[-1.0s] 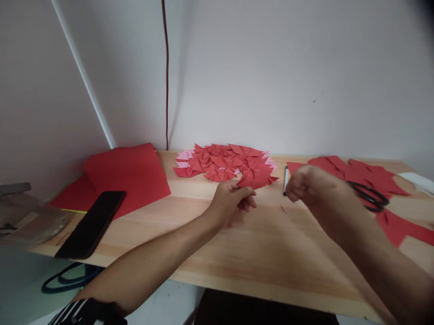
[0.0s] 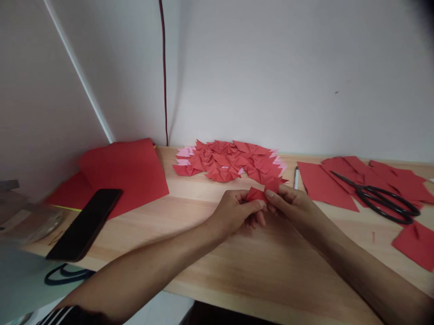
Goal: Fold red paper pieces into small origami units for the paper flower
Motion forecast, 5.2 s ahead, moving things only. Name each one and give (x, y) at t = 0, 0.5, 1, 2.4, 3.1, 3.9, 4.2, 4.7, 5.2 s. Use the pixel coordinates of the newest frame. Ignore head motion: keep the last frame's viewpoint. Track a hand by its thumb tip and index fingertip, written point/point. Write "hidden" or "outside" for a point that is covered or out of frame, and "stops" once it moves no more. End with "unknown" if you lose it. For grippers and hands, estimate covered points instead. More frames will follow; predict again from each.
left hand: (267, 202)/(267, 211) (273, 210)/(268, 206) (263, 208)/(262, 206) (262, 193)/(263, 194) (260, 191)/(252, 191) (256, 187)/(246, 190) (256, 188)/(246, 192) (257, 191)/(247, 194) (272, 199)/(263, 198)
right hand: (264, 192)/(272, 207) (267, 191)/(270, 205) (269, 194)/(269, 210) (266, 195)/(267, 207) (264, 198)/(259, 209) (261, 200)/(260, 212) (261, 203)/(254, 213) (253, 207)/(253, 219) (259, 206)/(260, 216)

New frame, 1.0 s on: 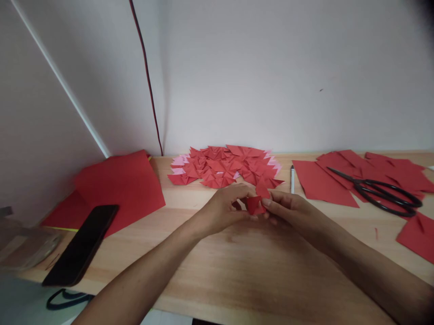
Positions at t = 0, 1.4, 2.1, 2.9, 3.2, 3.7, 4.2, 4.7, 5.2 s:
left hand: (257, 214)/(257, 212) (255, 199)/(257, 200) (253, 197)/(246, 197) (249, 193)/(240, 196) (249, 194)/(240, 198) (250, 196)/(241, 200) (265, 205)/(258, 204) (260, 203)/(255, 210) (261, 202)/(254, 207)
right hand: (263, 199)/(266, 215) (259, 201)/(262, 213) (258, 204)/(255, 215) (254, 206)/(256, 219) (255, 210)/(250, 219) (247, 214)/(249, 226) (253, 213)/(256, 222) (252, 215)/(256, 228) (252, 217)/(256, 229)

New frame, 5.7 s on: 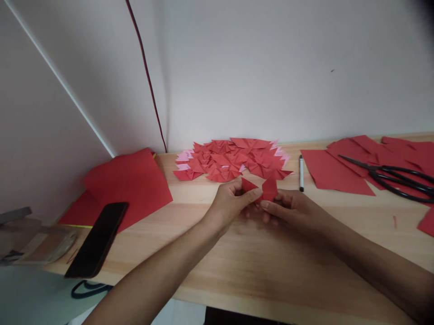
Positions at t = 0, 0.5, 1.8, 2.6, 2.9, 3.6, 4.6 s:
left hand: (264, 190)/(258, 197) (260, 185)/(257, 192) (267, 197)/(261, 207) (265, 192)/(258, 207) (269, 193)/(267, 203) (265, 193)/(259, 207) (262, 193)/(255, 202)
right hand: (258, 207)/(264, 215) (260, 202)/(263, 211) (265, 204)/(267, 210) (267, 201)/(275, 212) (269, 199)/(269, 209) (267, 204)/(273, 214) (268, 202)/(272, 212)

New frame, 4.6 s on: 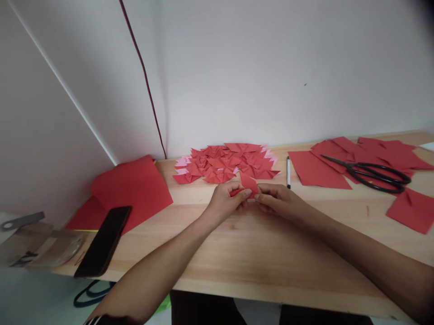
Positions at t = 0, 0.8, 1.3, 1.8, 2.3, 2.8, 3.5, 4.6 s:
left hand: (252, 190)/(247, 199) (252, 190)/(248, 197) (255, 192)/(251, 197) (254, 191)/(249, 201) (253, 190)/(250, 199) (245, 184)/(239, 193) (249, 184)/(245, 196) (246, 181)/(243, 186)
right hand: (257, 198)/(261, 207) (256, 198)/(253, 206) (256, 199)/(252, 206) (256, 199)/(257, 208) (253, 199)/(253, 207) (244, 193)/(244, 202) (248, 192)/(247, 202) (249, 189)/(250, 183)

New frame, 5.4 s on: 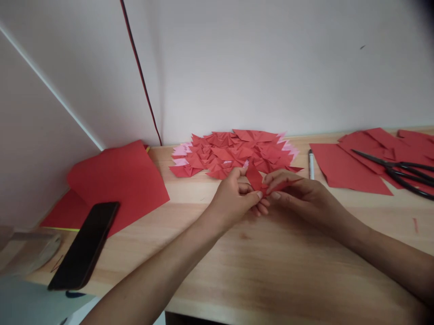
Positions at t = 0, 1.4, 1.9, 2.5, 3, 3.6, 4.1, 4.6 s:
folded red paper origami unit: (260, 183) (265, 185) (266, 185) (267, 184) (266, 184) (276, 185) (269, 182) (272, 183)
left hand: (266, 193)/(257, 179) (269, 194)/(261, 180) (272, 199)/(261, 179) (272, 196)/(258, 178) (273, 196)/(258, 180) (277, 199)/(263, 181) (269, 191)/(265, 199) (272, 193)/(268, 200)
right hand: (271, 194)/(271, 197) (268, 194)/(271, 197) (271, 193)/(274, 197) (269, 191)/(272, 196) (267, 193)/(271, 199) (270, 193)/(275, 200) (276, 178)/(281, 199) (274, 192)/(279, 209)

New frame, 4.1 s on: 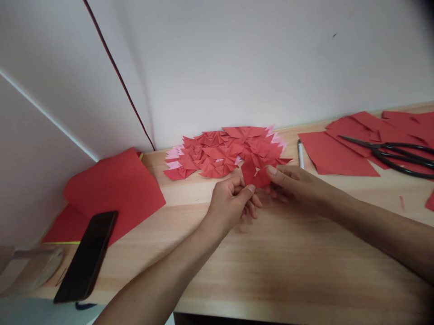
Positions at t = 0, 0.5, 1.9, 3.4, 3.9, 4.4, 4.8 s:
folded red paper origami unit: (256, 177) (259, 177) (260, 176) (266, 180) stops
left hand: (257, 185)/(254, 193) (260, 187)/(257, 194) (260, 188)/(257, 196) (261, 199)/(262, 203) (262, 199)/(267, 202) (265, 199)/(267, 208) (264, 198)/(265, 208)
right hand: (262, 172)/(270, 191) (260, 186)/(268, 201) (258, 191)/(275, 203) (261, 189)/(272, 201) (262, 184)/(280, 200) (261, 190)/(273, 204) (262, 184)/(271, 200)

